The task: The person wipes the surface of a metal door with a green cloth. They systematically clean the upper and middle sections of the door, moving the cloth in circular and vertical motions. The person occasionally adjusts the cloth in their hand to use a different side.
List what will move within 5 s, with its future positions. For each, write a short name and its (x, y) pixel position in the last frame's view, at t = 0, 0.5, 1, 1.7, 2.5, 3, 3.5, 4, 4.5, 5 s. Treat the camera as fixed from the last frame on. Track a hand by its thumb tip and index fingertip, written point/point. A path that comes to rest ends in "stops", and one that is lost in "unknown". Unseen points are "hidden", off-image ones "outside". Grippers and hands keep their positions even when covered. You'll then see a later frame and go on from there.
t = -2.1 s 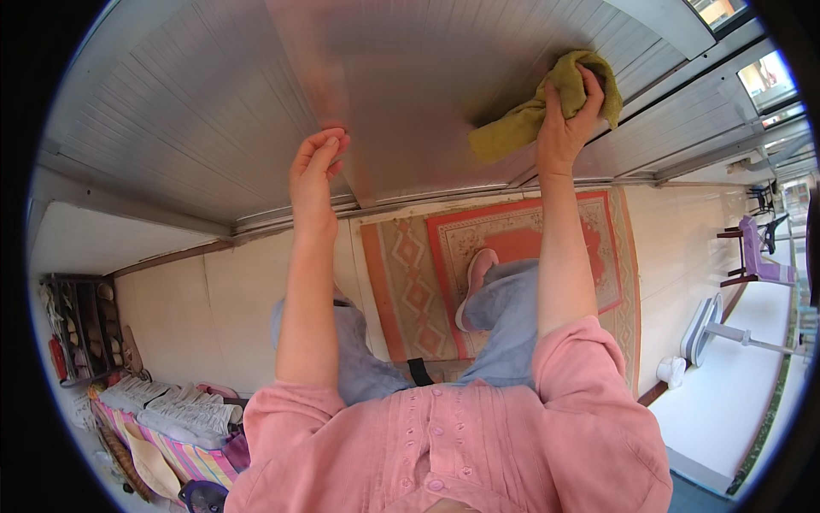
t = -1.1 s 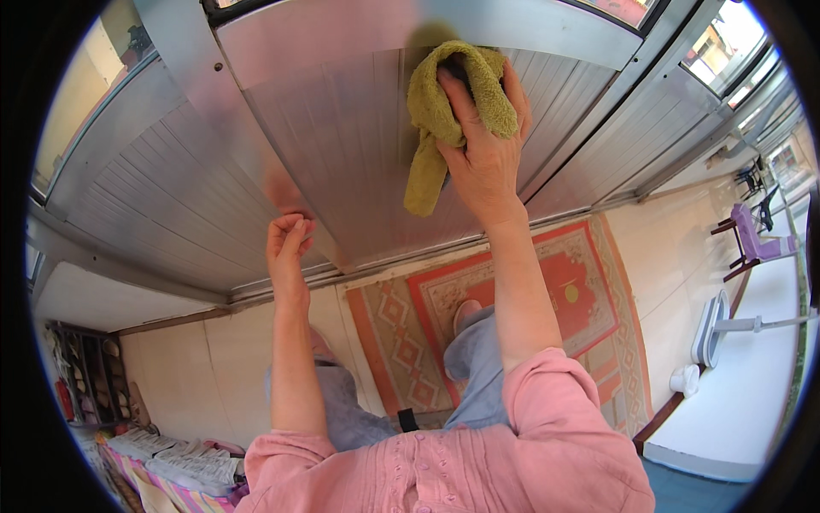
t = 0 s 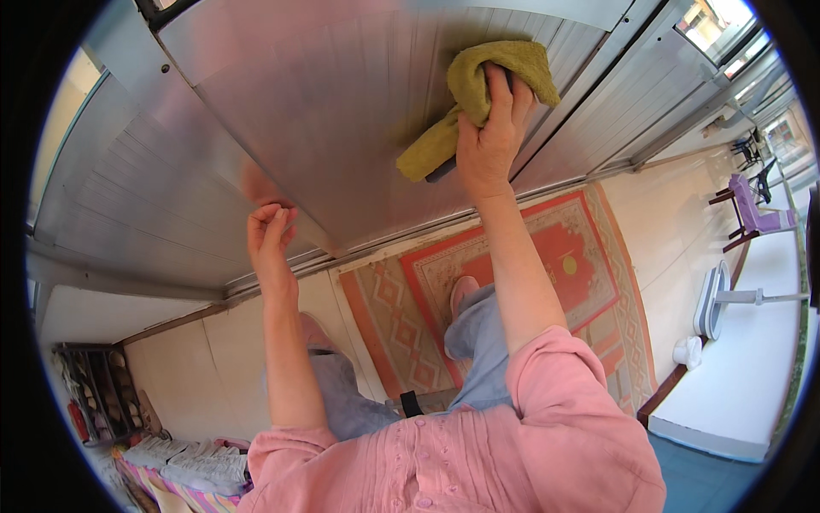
green and gray cleaning cloth: (477, 92) (506, 132) (467, 176) (440, 204) (459, 211) (453, 237) outside outside outside outside
left hand: (279, 212)/(276, 207) (287, 210)/(286, 206) (347, 200)/(356, 203) (422, 391)/(416, 386) (395, 425)/(386, 426) (377, 368)/(376, 358) (247, 309)/(245, 298) (235, 295)/(234, 284) unknown
right hand: (470, 103)/(485, 64) (508, 127)/(543, 108) (478, 161)/(496, 152) (450, 191)/(466, 164) (461, 212)/(473, 188) (461, 224)/(487, 189) outside outside unknown

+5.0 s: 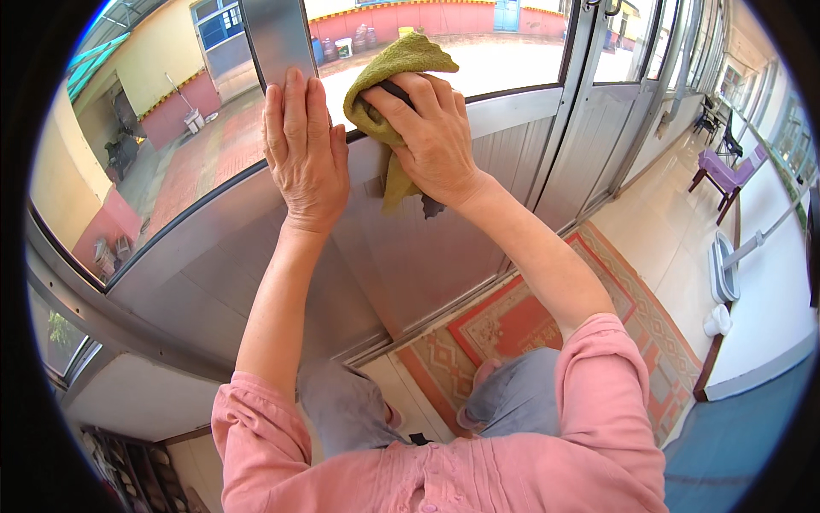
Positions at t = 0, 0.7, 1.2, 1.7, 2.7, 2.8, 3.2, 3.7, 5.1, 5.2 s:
green and gray cleaning cloth: (395, 97) (544, 87) (397, 72) (540, 85) (548, 91) (535, 92) (438, 90) (497, 129) (471, 145) (498, 146)
right hand: (396, 124)/(373, 86) (539, 62)/(556, 45) (396, 93)/(382, 52) (536, 60)/(555, 45) (548, 68)/(566, 52) (535, 69)/(553, 51) (419, 123)/(421, 85) (494, 129)/(507, 103) (470, 164)/(477, 129) (497, 144)/(509, 114)

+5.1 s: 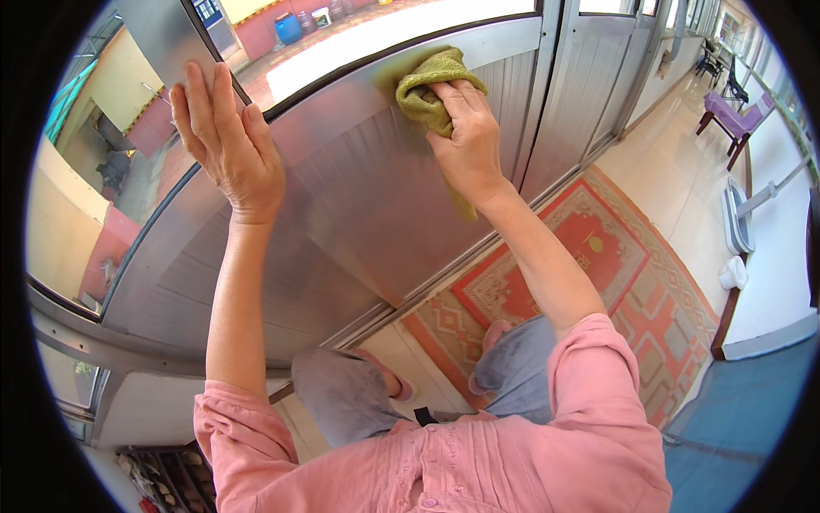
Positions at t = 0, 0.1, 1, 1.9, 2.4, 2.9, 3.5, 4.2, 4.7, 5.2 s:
green and gray cleaning cloth: (436, 92) (471, 90) (498, 73) (462, 99) (461, 87) (413, 103) (482, 103) (488, 100) (362, 160) (500, 85)
right hand: (440, 115)/(439, 73) (469, 88)/(478, 52) (486, 72)/(495, 43) (467, 93)/(479, 51) (447, 93)/(462, 46) (406, 121)/(396, 74) (493, 77)/(499, 50) (496, 72)/(500, 41) (387, 141)/(364, 108) (519, 49)/(527, 23)

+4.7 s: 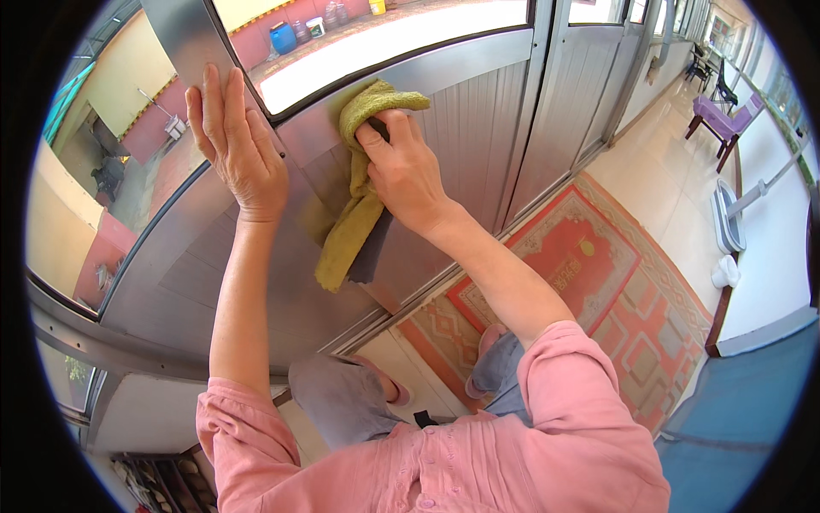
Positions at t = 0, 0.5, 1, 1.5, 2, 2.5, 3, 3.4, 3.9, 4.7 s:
green and gray cleaning cloth: (363, 164) (491, 95) (445, 135) (447, 139) (546, 95) (545, 98) (540, 77) (552, 31) (520, 95) (429, 139)
left hand: (249, 107)/(242, 66) (243, 112)/(237, 68) (249, 105)/(246, 66) (249, 107)/(245, 64) (242, 113)/(235, 69) (239, 117)/(230, 74) (238, 120)/(225, 78) (240, 120)/(229, 78) (245, 115)/(239, 73) (251, 110)/(247, 70)
right hand: (386, 147)/(365, 115) (510, 60)/(518, 35) (460, 110)/(465, 89) (454, 125)/(460, 96) (560, 62)/(563, 48) (559, 67)/(562, 53) (545, 59)/(548, 30) (556, 3)/outside (532, 73)/(533, 45) (448, 111)/(445, 68)

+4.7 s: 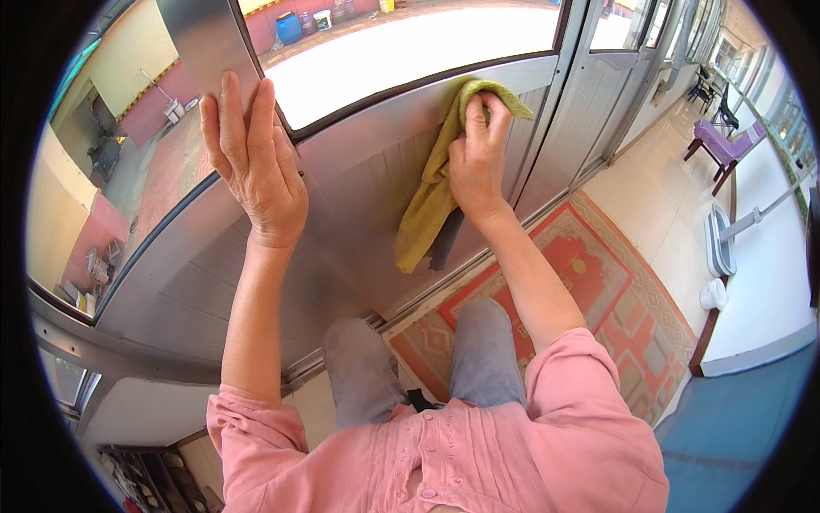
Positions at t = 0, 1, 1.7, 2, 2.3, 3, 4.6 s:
green and gray cleaning cloth: (448, 160) (399, 310) (352, 377) (255, 320) (174, 297) (216, 247) (122, 359)
left hand: (272, 122)/(271, 78) (365, 320)/(385, 310) (357, 361)/(354, 342) (241, 317)/(231, 295) (185, 269)/(164, 258) (235, 218)/(225, 197) (104, 324)/(95, 314)
right hand: (469, 133)/(472, 91) (423, 294)/(398, 246) (305, 414)/(273, 413) (353, 412)/(320, 404) (490, 327)/(480, 308) (524, 323)/(520, 308) (523, 318)/(517, 303)

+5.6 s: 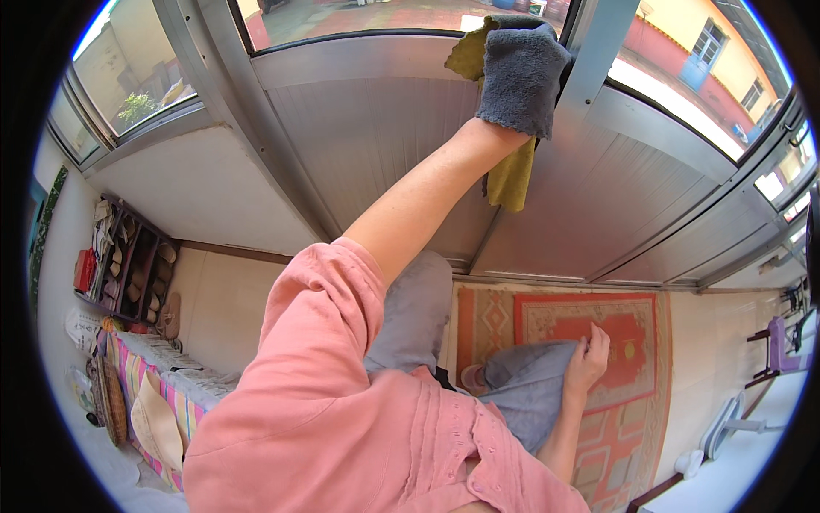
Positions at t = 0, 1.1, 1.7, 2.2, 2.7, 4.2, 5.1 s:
green and gray cleaning cloth: (515, 87) (272, 94) (505, 90) (488, 164) (451, 217) (291, 120) (279, 98)
left hand: (556, 67)/(548, 61) (285, 54)/(287, 53) (543, 64)/(536, 59) (500, 149)/(504, 134) (431, 190)/(450, 175) (328, 115)/(315, 90) (320, 73)/(297, 48)
right hand: (585, 339)/(592, 325) (592, 345)/(599, 331) (573, 329)/(580, 314) (568, 321)/(571, 306) (499, 266)/(495, 252) (584, 322)/(589, 308) (578, 326)/(584, 312)

